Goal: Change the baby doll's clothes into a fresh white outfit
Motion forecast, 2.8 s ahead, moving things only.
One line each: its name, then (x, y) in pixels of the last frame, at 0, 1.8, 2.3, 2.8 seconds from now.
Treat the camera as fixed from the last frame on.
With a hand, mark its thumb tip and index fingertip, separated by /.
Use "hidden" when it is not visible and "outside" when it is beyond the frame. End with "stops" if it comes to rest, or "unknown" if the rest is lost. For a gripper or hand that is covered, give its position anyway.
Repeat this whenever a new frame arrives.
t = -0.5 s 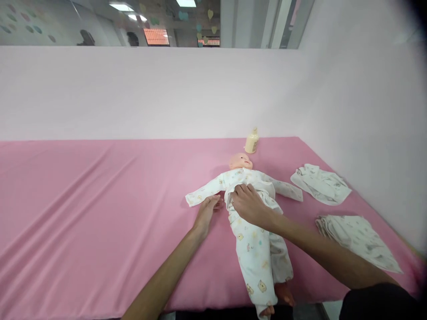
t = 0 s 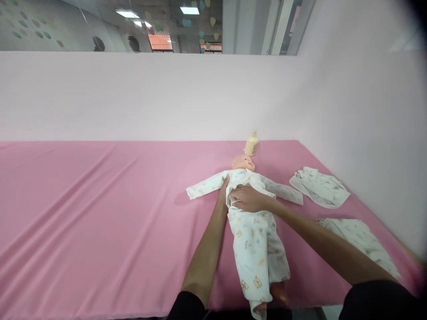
white patterned baby pants: (257, 247) (250, 238) (251, 241) (252, 243)
right hand: (236, 202)/(238, 205) (256, 270)/(253, 274) (261, 251)/(254, 244) (235, 198)/(237, 195)

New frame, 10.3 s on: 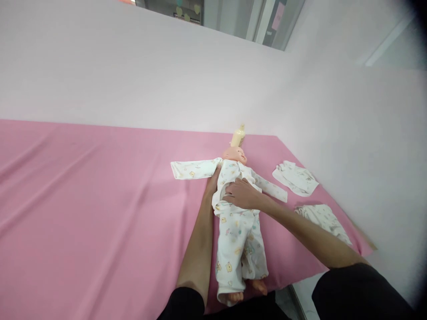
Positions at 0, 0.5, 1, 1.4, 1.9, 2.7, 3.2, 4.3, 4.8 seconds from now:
white patterned baby pants: (239, 243) (237, 227) (237, 226) (243, 231) (243, 229) (248, 224) (250, 225) (255, 228) (261, 233)
right hand: (224, 195)/(234, 202) (227, 166)/(229, 170) (256, 183)/(253, 181) (266, 178)/(263, 179) (267, 173)/(259, 175) (258, 172)/(253, 172) (258, 173)/(251, 174) (267, 274)/(262, 265) (281, 305)/(278, 301)

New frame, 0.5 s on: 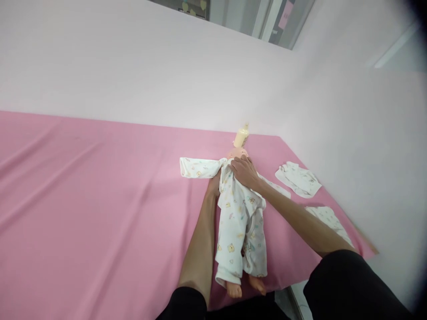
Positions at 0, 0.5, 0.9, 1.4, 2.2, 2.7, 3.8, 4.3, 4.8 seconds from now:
white patterned baby pants: (240, 226) (240, 225) (246, 230) (242, 228) (241, 222) (240, 223) (241, 226) (243, 231) (253, 238)
white patterned baby shirt: (235, 172) (235, 172) (246, 175) (240, 171) stops
left hand: (228, 164)/(230, 162) (229, 171)/(231, 172) (234, 174)/(232, 181) (259, 185)/(255, 180) (253, 171)/(251, 173) (252, 171)/(248, 165) (224, 292)/(227, 282) (215, 299)/(219, 293) (231, 277)/(228, 258)
right hand: (231, 165)/(233, 169) (260, 183)/(257, 181) (271, 178)/(267, 179) (270, 173)/(263, 175) (262, 171)/(256, 171) (262, 173)/(255, 173) (269, 274)/(265, 265) (283, 305)/(281, 301) (283, 256)/(282, 250)

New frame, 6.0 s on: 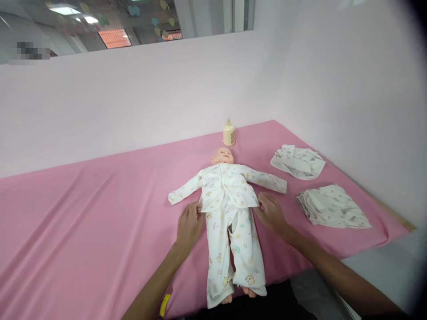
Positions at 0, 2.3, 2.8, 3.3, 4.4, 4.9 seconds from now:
left hand: (200, 212)/(201, 211) (206, 179)/(206, 179) (196, 183)/(196, 186) (219, 167)/(221, 163) (217, 169)/(221, 168) (218, 173)/(220, 175)
right hand: (255, 202)/(260, 209) (228, 165)/(232, 169) (218, 169)/(217, 167) (223, 162)/(226, 164) (225, 177)/(225, 176) (229, 175)/(226, 177)

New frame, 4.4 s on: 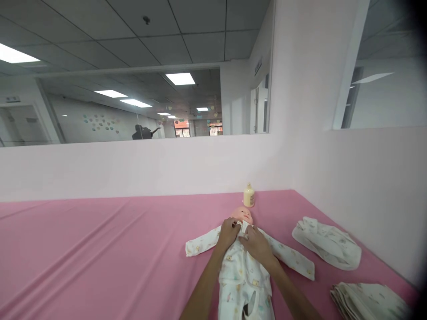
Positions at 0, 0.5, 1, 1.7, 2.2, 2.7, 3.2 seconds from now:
left hand: (238, 226)/(242, 227) (238, 231)/(240, 234) (243, 239)/(244, 238) (243, 235)/(240, 239) (243, 236)/(240, 239) (243, 234)/(244, 238) (241, 233)/(242, 237)

